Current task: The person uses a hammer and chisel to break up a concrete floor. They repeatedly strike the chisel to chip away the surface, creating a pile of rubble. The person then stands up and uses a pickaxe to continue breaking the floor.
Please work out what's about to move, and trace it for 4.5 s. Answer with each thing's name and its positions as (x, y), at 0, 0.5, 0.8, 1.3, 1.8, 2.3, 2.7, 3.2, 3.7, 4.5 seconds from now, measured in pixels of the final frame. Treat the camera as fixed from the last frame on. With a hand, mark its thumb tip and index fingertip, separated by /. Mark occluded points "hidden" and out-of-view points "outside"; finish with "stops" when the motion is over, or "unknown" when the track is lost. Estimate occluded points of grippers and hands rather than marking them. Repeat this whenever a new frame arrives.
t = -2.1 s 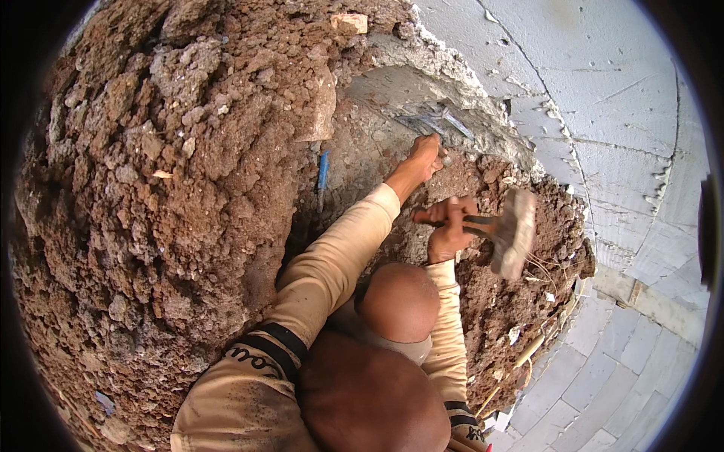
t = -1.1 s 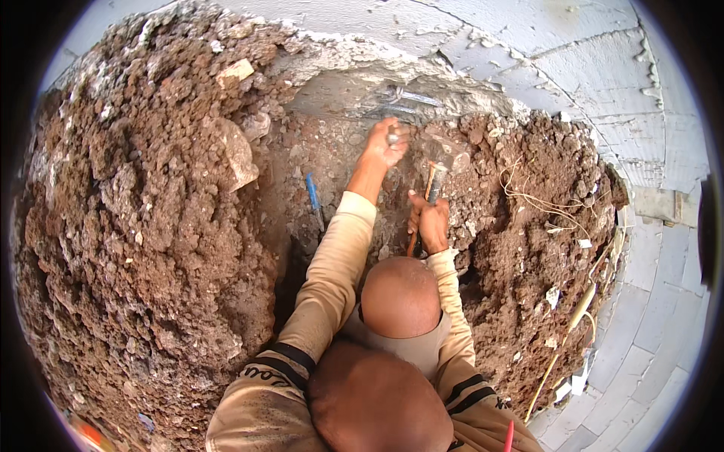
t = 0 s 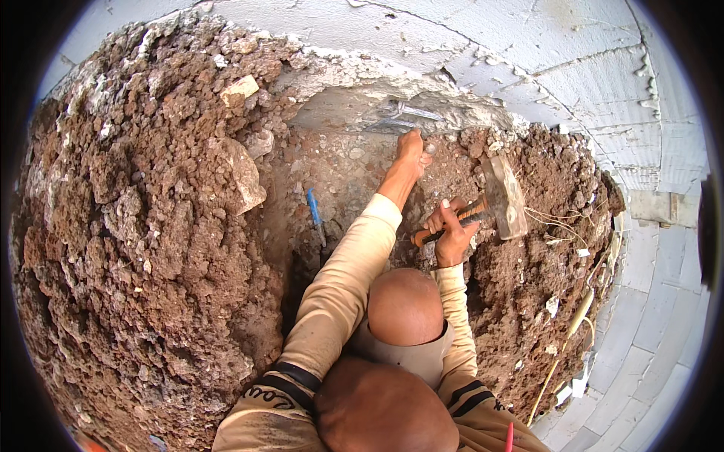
sledge hammer with orange and black handle: (475, 210) (455, 188) (462, 183) (462, 189) (450, 185) (463, 190) (455, 204) (439, 212) (466, 239) (445, 240)
bare steel chisel: (421, 144) (419, 142) (410, 130) (402, 171) (374, 162) (379, 161) (414, 157) (416, 154) (416, 153) (411, 150)
left hand: (419, 131)/(419, 138) (419, 125)/(423, 135) (406, 120)/(410, 126) (407, 168)/(413, 176) (390, 165)/(396, 173) (392, 163)/(398, 167) (417, 149)/(421, 160) (417, 146)/(421, 155) (423, 146)/(426, 156) (417, 151)/(417, 158)
right hand: (442, 201)/(445, 212) (429, 196)/(434, 208) (433, 190)/(438, 200) (437, 192)/(439, 206) (434, 193)/(438, 208) (439, 193)/(443, 206) (426, 203)/(432, 212) (409, 216)/(411, 223) (428, 216)/(432, 229) (412, 226)/(417, 234)

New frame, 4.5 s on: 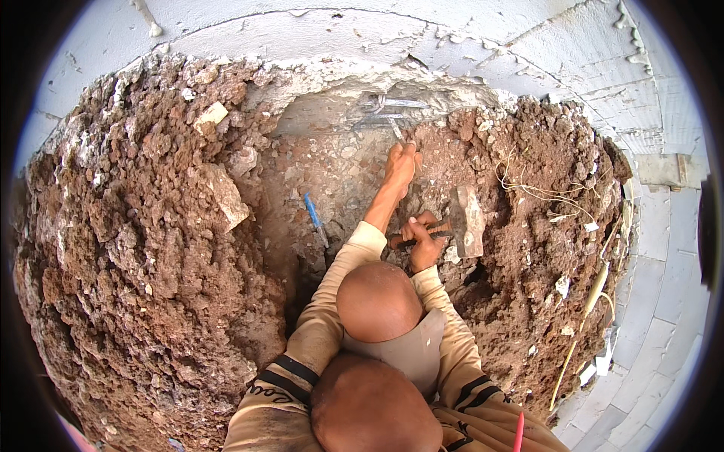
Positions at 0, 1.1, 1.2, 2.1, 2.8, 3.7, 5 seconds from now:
sledge hammer with orange and black handle: (445, 229) (456, 246) (434, 216) (448, 209) (424, 192) (434, 241) (403, 201)
left hand: (408, 142)/(410, 150) (412, 136)/(411, 140) (413, 135)/(413, 139) (408, 139)/(405, 140) (396, 123)/(401, 131) (415, 149)/(399, 146) (403, 136)/(399, 137)
right hand: (410, 219)/(416, 226) (417, 218)/(422, 226) (412, 220)/(417, 227) (414, 211)/(418, 223) (407, 204)/(413, 213) (403, 223)/(407, 235) (394, 212)/(399, 215)

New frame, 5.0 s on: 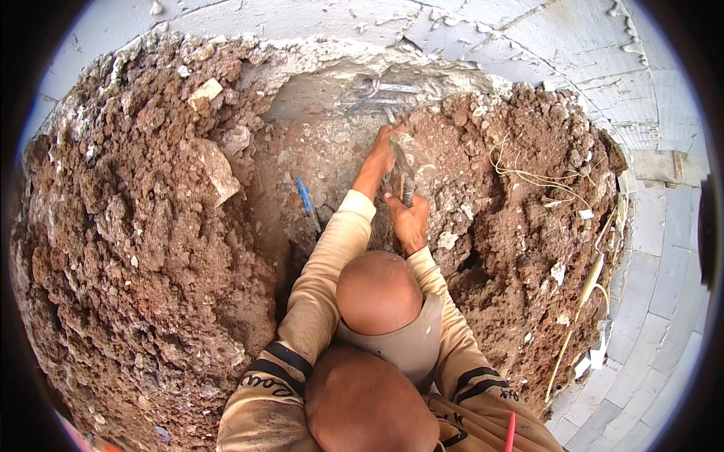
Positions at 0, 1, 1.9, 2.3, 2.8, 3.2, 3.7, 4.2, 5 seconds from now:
sledge hammer with orange and black handle: (405, 186) (425, 190) (478, 197) (489, 206) (432, 183) (433, 185) (449, 179) (443, 199) (474, 196)
bare steel chisel: (395, 128) (416, 128) (421, 131) (423, 130) (419, 126) (403, 126) (415, 143) (417, 131) (423, 129)
left hand: (408, 122)/(404, 123) (422, 122)/(425, 127) (422, 122)/(426, 127) (420, 120)/(427, 124) (415, 111)/(421, 115) (397, 109)/(404, 118) (426, 131)/(427, 136) (414, 114)/(419, 123) (416, 112)/(419, 118)
right hand: (396, 197)/(400, 200) (404, 194)/(412, 202) (433, 184)/(435, 197) (438, 181)/(440, 195) (411, 193)/(413, 200) (414, 199)/(416, 204) (425, 191)/(430, 197) (416, 192)/(420, 192) (426, 185)/(431, 194)

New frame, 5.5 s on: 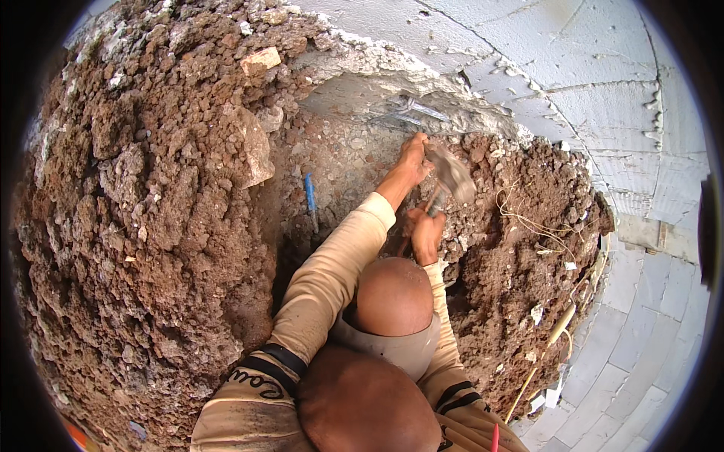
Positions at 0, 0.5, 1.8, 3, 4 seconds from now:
sledge hammer with orange and black handle: (438, 198) (446, 197) (440, 197) (431, 219) (403, 202)
bare steel chisel: (423, 149) (407, 171) (363, 157) (386, 145) (380, 142)
left hand: (422, 130)/(423, 139) (413, 157)/(411, 167) (374, 153)/(374, 160) (394, 132)/(394, 143) (386, 123)/(384, 131)
right hand: (418, 210)/(422, 217) (423, 213)/(426, 221) (425, 208)/(422, 214) (414, 215)/(413, 219) (388, 219)/(391, 216)

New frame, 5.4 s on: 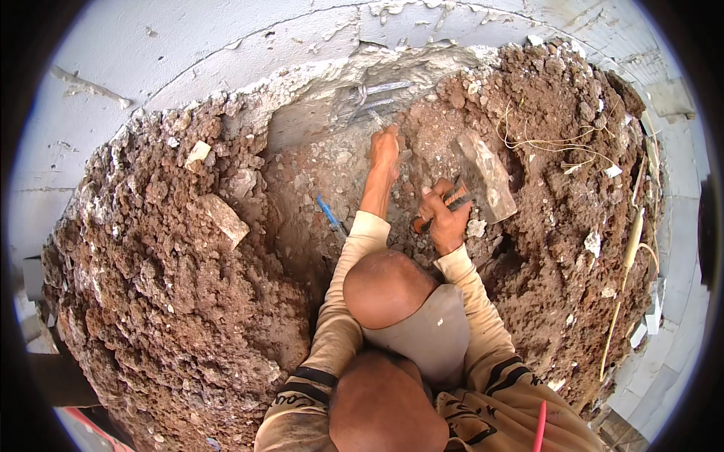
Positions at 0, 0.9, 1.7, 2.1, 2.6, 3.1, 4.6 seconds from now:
sledge hammer with orange and black handle: (460, 193) (421, 172) (525, 178) (512, 250) (503, 258) (452, 191) (460, 211)
bare steel chisel: (385, 133) (383, 128) (405, 121) (403, 112) (406, 108) (400, 111) (405, 115)
left hand: (393, 127)/(393, 134) (389, 112)/(395, 118) (415, 123)/(420, 138) (418, 112)/(421, 121) (422, 103)/(420, 110) (421, 102)/(420, 108) (416, 115)/(421, 122)
right hand: (423, 191)/(430, 202) (414, 186)/(422, 193) (483, 168)/(489, 185) (477, 218)/(477, 235) (460, 211)/(467, 228) (443, 209)/(448, 219) (442, 209)/(444, 212)

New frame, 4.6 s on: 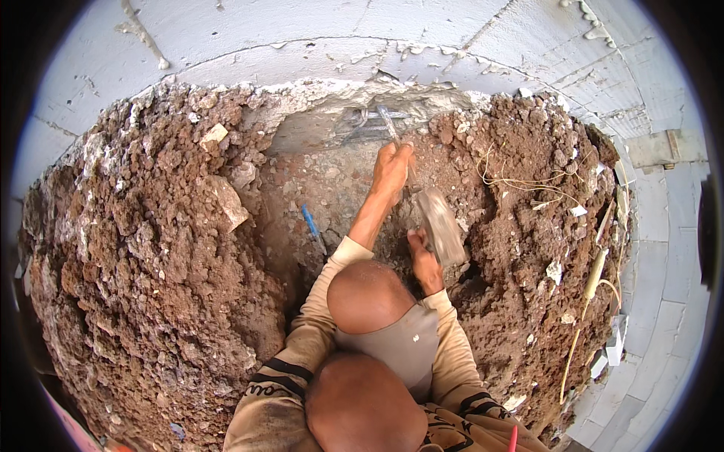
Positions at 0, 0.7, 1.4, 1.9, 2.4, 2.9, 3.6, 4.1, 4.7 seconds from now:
sledge hammer with orange and black handle: (434, 237) (469, 272) (479, 246) (464, 221) (437, 222) (470, 219) (453, 223) (459, 222) (581, 249)
bare steel chisel: (398, 145) (395, 140) (408, 144) (408, 148) (400, 141) (379, 184) (384, 185) (363, 203) (370, 173)
left hand: (408, 146)/(411, 154) (410, 140)/(409, 149) (420, 148)/(417, 158) (418, 154)/(419, 157) (409, 137)/(411, 147) (392, 183)/(393, 197) (383, 180)/(390, 192) (368, 202)/(378, 215) (380, 176)/(384, 193)
right hand: (418, 233)/(420, 237) (429, 226)/(431, 242) (443, 228)/(448, 245) (435, 223)/(440, 236) (419, 230)/(426, 241) (445, 225)/(451, 239) (433, 228)/(434, 243) (436, 225)/(434, 245) (574, 260)/(567, 246)

